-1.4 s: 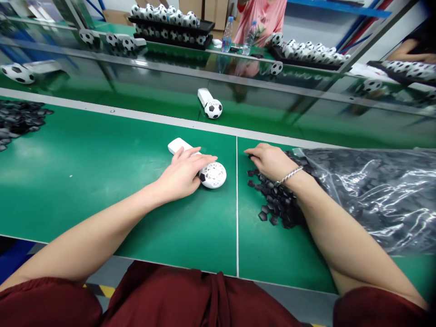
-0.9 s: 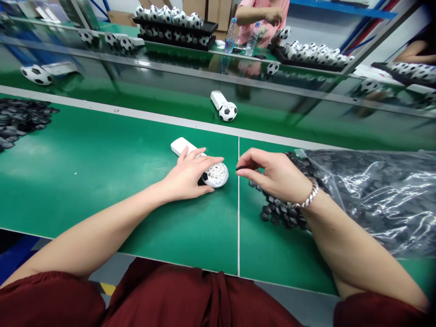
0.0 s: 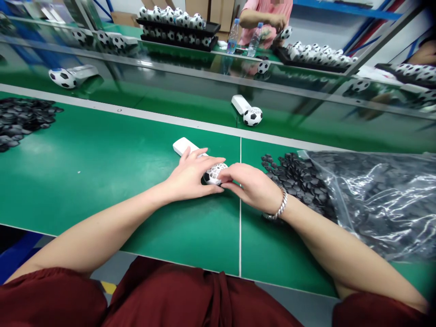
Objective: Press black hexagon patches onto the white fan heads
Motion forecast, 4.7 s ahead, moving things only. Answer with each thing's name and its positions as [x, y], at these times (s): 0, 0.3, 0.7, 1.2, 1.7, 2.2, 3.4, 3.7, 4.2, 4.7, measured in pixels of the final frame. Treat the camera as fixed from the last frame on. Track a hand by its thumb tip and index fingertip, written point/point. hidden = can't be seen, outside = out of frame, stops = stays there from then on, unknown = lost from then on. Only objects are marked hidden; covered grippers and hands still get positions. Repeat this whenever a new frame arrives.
black hexagon patch: [226, 180] [221, 184] [222, 183] [220, 183] [219, 183] [219, 183] [215, 184] [213, 184] [207, 183] [203, 178]
black hexagon patch: hidden hidden hidden hidden hidden hidden hidden [254, 173] [246, 172] [236, 170]
right hand: [224, 183]/[220, 182] [224, 184]/[225, 175] [224, 188]/[227, 170] [223, 186]/[223, 165] [222, 185]/[223, 165] [222, 185]/[223, 165] [261, 162]/[262, 163] [256, 174]/[256, 173] [257, 170]/[253, 173] [239, 171]/[235, 170]

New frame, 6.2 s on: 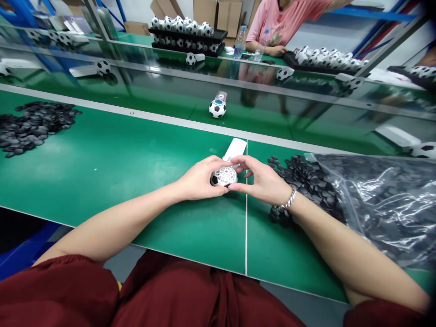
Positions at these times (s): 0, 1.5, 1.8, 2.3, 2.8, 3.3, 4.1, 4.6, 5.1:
black hexagon patch: [228, 186] [218, 183] [217, 182] [216, 182] [214, 181] [213, 181] stops
black hexagon patch: hidden hidden hidden hidden [242, 167] [229, 183] [226, 182] stops
right hand: [230, 188]/[231, 163] [272, 164]/[270, 164] [272, 163]/[270, 164] [275, 159]/[270, 159] [246, 168]/[240, 167] [233, 183]/[229, 183] [228, 182]/[232, 166] [226, 182]/[233, 172] [227, 184]/[231, 171]

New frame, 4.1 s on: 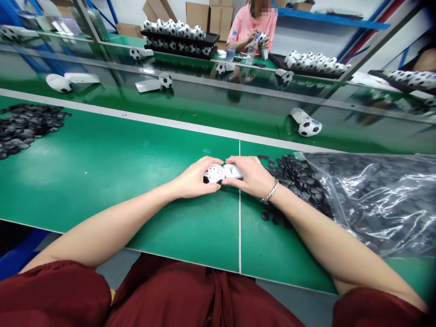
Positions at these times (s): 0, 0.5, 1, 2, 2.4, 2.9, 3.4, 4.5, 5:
white soccer-ball handheld fan: [217, 173] [217, 172] [218, 175] [217, 175] [217, 175] [218, 174] [209, 174] [257, 96] [269, 92]
white soccer-ball handheld fan: [62, 82] [62, 82] [62, 82] [62, 82] [62, 82] [62, 82] [62, 82] [156, 95] [169, 96]
left hand: [219, 186]/[223, 164] [218, 185]/[224, 163] [216, 192]/[224, 163] [224, 192]/[222, 163] [222, 193]/[223, 164] [222, 188]/[222, 166] [224, 190]/[223, 167] [164, 108]/[147, 88] [175, 109]/[167, 98]
right hand: [222, 182]/[225, 166] [220, 182]/[227, 172] [221, 184]/[225, 171] [227, 192]/[231, 174] [227, 193]/[231, 175] [227, 193]/[231, 174] [227, 191]/[231, 176] [257, 123]/[267, 125] [268, 115]/[278, 109]

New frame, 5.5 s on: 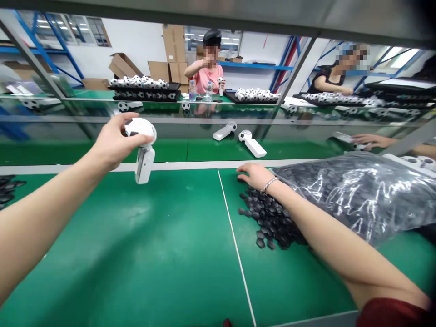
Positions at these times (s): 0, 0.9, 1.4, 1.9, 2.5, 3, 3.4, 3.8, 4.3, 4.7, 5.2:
white soccer-ball handheld fan: [155, 157] [200, 212] [186, 225] [202, 216] [200, 219] [198, 222] [198, 223] [200, 221] stops
black hexagon patch: hidden hidden [238, 182] [225, 201] [221, 210] [212, 218] [209, 220] [208, 218] [210, 219] [200, 219] [199, 218]
black hexagon patch: hidden hidden hidden hidden hidden hidden hidden hidden hidden [242, 195] [230, 197]
right hand: [239, 175]/[237, 172] [248, 178]/[240, 176] [240, 183]/[237, 181] [225, 204]/[224, 202] [221, 214]/[221, 209] [215, 219]/[213, 219] [212, 219]/[212, 214] [211, 219]/[208, 196] [226, 202]/[225, 193] [243, 195]/[243, 194] [233, 198]/[227, 195]

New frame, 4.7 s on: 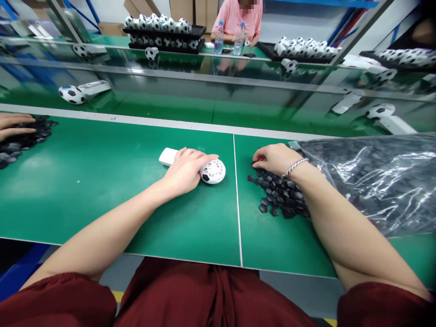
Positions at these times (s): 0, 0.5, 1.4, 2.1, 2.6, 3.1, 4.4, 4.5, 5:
black hexagon patch: [254, 163] [240, 162] [227, 173] [219, 179] [218, 178] [217, 179] [215, 179] [211, 182] [205, 183]
right hand: [255, 164]/[255, 164] [244, 163]/[237, 160] [231, 175]/[229, 176] [221, 179]/[224, 178] [220, 180]/[219, 163] [220, 180]/[218, 162] [238, 170]/[238, 166] [248, 173]/[249, 171] [251, 179]/[250, 177]

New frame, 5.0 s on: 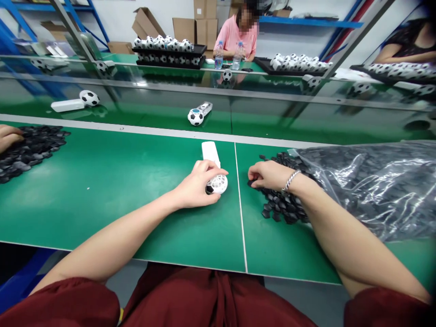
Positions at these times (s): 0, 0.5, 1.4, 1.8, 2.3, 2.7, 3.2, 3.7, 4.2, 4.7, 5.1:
black hexagon patch: [209, 189] [207, 187] [206, 182] [207, 182] [206, 181] [206, 179] hidden hidden hidden hidden hidden
black hexagon patch: [250, 183] [238, 177] [226, 181] [221, 186] [219, 184] [218, 183] [220, 186] [213, 186] [210, 185] stops
black hexagon patch: hidden hidden hidden hidden hidden hidden hidden hidden [240, 163] [221, 184] [219, 184]
left hand: [220, 195]/[229, 175] [215, 194]/[229, 175] [215, 189]/[225, 169] stops
right hand: [253, 185]/[252, 183] [242, 179]/[239, 179] [230, 182]/[224, 181] [226, 186]/[225, 187] [221, 186]/[223, 172] [220, 185]/[222, 170] [262, 154]/[260, 154] [260, 156]/[255, 156] [241, 163]/[240, 164] [224, 185]/[221, 186] [222, 183]/[222, 183]

